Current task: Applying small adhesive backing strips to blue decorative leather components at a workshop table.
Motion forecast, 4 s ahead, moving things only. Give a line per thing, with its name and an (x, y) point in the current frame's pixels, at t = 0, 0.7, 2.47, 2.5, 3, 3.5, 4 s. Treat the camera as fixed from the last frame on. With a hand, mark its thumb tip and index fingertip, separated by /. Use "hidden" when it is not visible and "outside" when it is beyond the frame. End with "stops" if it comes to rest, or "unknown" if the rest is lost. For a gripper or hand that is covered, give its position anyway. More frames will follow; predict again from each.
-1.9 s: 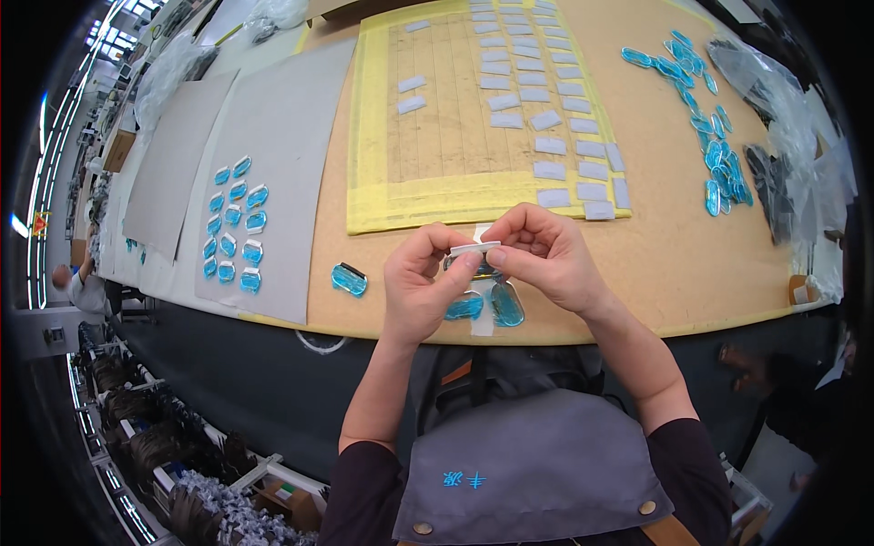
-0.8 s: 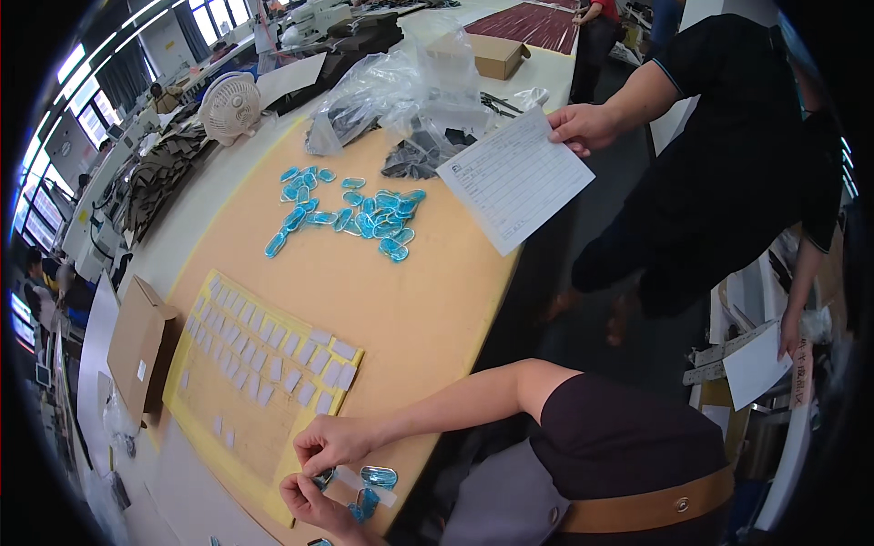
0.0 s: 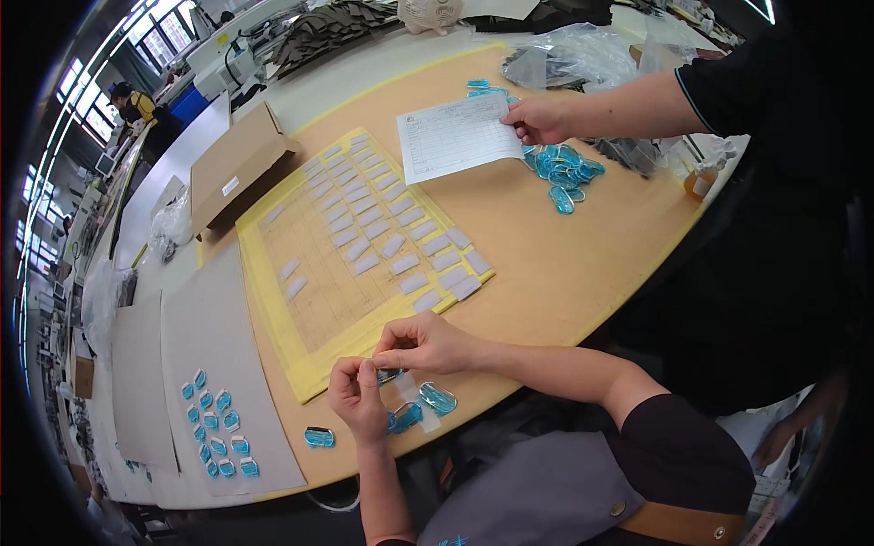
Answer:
blue oval buckle with metal rim: (386, 373) (395, 374) (389, 369) (391, 366) (400, 370) (399, 357) (399, 357)
white printed paper sheet: (459, 136) (459, 136) (494, 69) (502, 66) (542, 61) (489, 97) (502, 59)
left hand: (366, 364)/(369, 368) (379, 364)/(378, 368) (368, 366)/(369, 370) (370, 364)/(370, 369) (387, 362)/(384, 363) (390, 354)/(389, 356) (385, 354)/(383, 357)
right hand: (382, 362)/(382, 361) (393, 360)/(397, 359) (524, 73)/(524, 77) (534, 72)/(534, 76) (558, 80)/(557, 83) (517, 79)/(518, 75) (540, 69)/(538, 69)

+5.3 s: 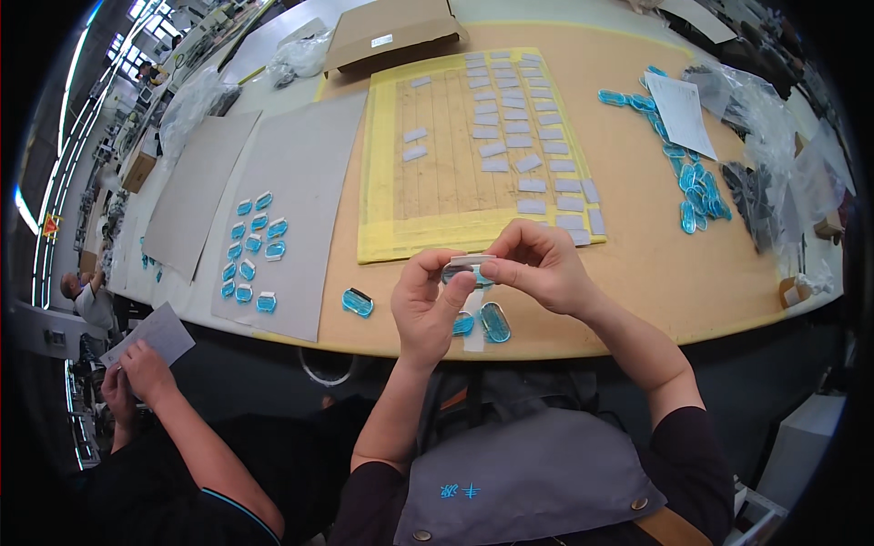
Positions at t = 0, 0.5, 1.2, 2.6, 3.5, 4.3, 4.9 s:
blue oval buckle with metal rim: (468, 273) (472, 264) (480, 255) (478, 246) (480, 241) (515, 283) (517, 283)
small gray adhesive strip: (471, 258) (479, 251) (496, 249) (494, 241) (496, 232) (517, 268) (518, 269)
left hand: (462, 273)/(458, 259) (467, 251)/(469, 240) (494, 252)/(487, 240) (483, 235)/(485, 237) (489, 231)/(487, 229) (508, 254)/(500, 257) (460, 286)/(455, 277)
right hand: (489, 273)/(494, 264) (499, 254)/(500, 258) (508, 255)/(513, 249) (508, 239)/(508, 244) (507, 245)/(515, 254) (526, 263)/(539, 264) (515, 242)/(522, 239)

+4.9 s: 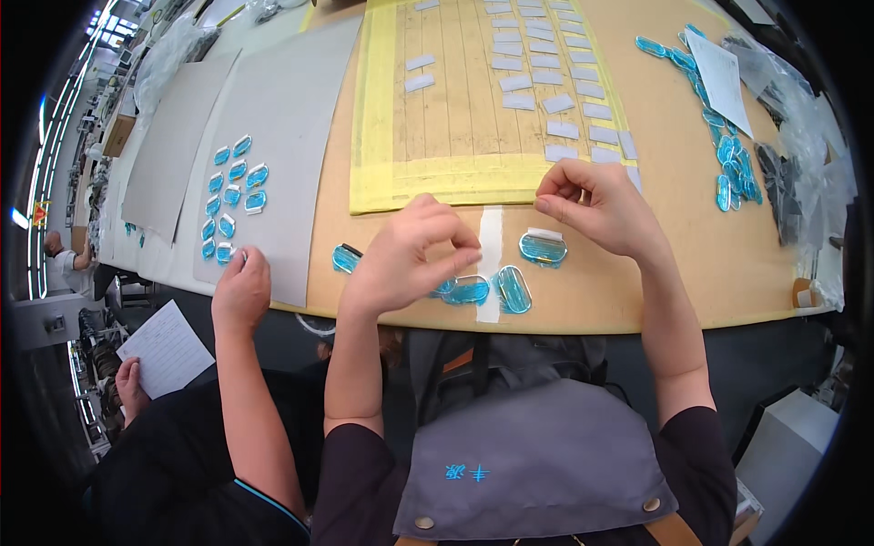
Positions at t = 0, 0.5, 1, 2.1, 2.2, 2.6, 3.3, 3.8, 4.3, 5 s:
blue oval buckle with metal rim: (512, 289) (515, 292) (498, 296) (539, 184) (542, 182) (532, 203) (462, 186) (403, 139) (411, 142) (418, 146)
small gray adhesive strip: (518, 101) (518, 101) (518, 101) (518, 101) (518, 101) (518, 101) (518, 101) (518, 101) (508, 115) (499, 132)
left hand: (476, 256)/(470, 245) (510, 315)/(515, 269) (510, 305)/(496, 285) (493, 164)/(521, 178) (494, 163)/(523, 178) (539, 197)/(554, 192) (447, 198)/(465, 181) (376, 144)/(400, 136) (381, 140)/(403, 131) (406, 139)/(417, 139)
right hand: (544, 205)/(552, 202) (537, 237)/(537, 222) (530, 295)/(526, 273) (579, 181)/(573, 184) (577, 185)/(568, 181) (557, 194)/(556, 186) (484, 171)/(491, 171) (527, 106)/(530, 97) (524, 115)/(526, 105) (517, 131)/(521, 122)

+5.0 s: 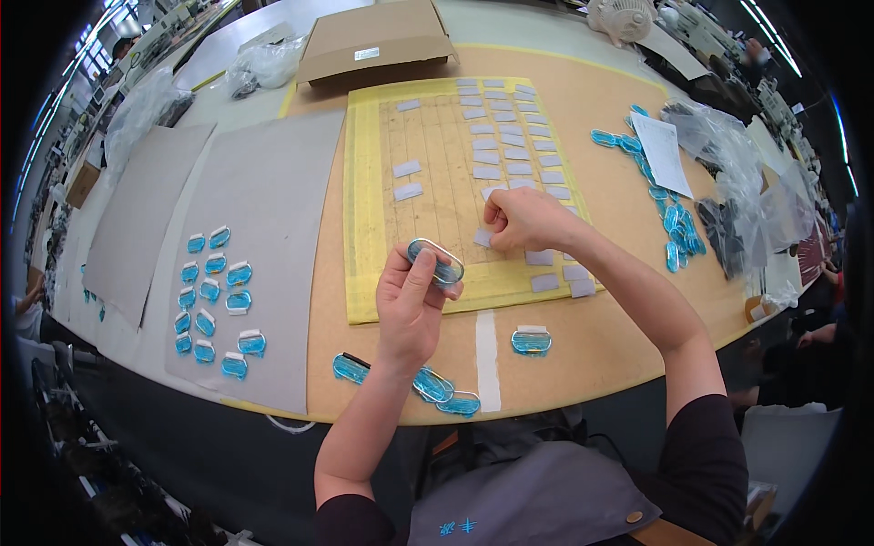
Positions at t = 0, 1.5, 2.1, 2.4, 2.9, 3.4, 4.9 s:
blue oval buckle with metal rim: (436, 262) (484, 292) (475, 280) (479, 280) (481, 298) (488, 303) (502, 311)
small gray adhesive strip: (485, 238) (505, 279) (503, 294) (494, 306) (508, 307) (516, 289) (504, 318)
left hand: (423, 255)/(433, 256) (491, 297)/(484, 259) (476, 284)/(469, 265) (480, 287)/(475, 267) (476, 312)/(481, 277) (480, 321)/(485, 299) (498, 313)/(498, 302)
right hand: (501, 235)/(503, 226) (516, 281)/(518, 264) (514, 299)/(518, 286) (512, 308)/(516, 299) (521, 311)/(525, 296) (526, 295)/(528, 281) (527, 313)/(517, 309)

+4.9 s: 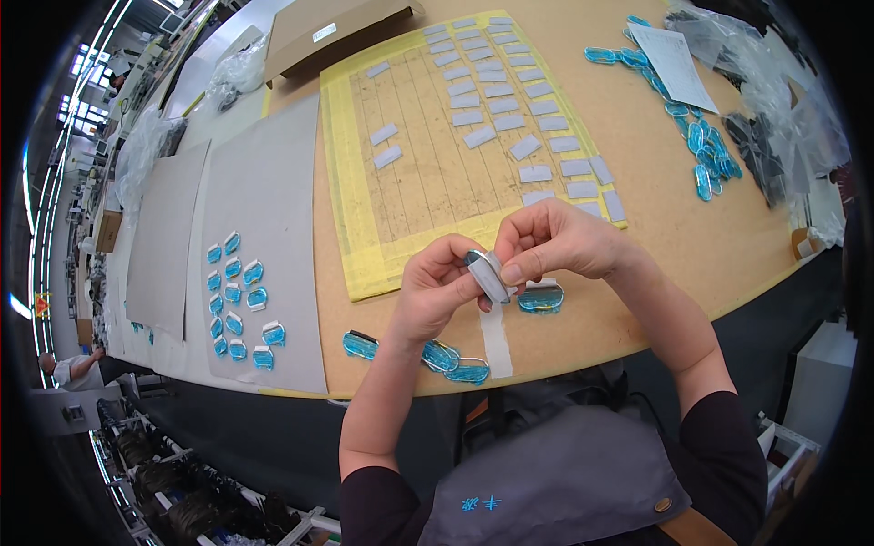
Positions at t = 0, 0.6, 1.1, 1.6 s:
blue oval buckle with metal rim: (485, 273) (475, 273) (502, 282) (472, 256)
small gray adhesive strip: (489, 280) (487, 272) (510, 285) (473, 258)
left hand: (481, 275)/(482, 262) (490, 283)/(477, 260) (502, 302)/(496, 287) (474, 278)/(451, 271)
right hand: (510, 274)/(503, 268) (502, 270)/(494, 265) (518, 286)/(511, 275) (501, 274)/(501, 249)

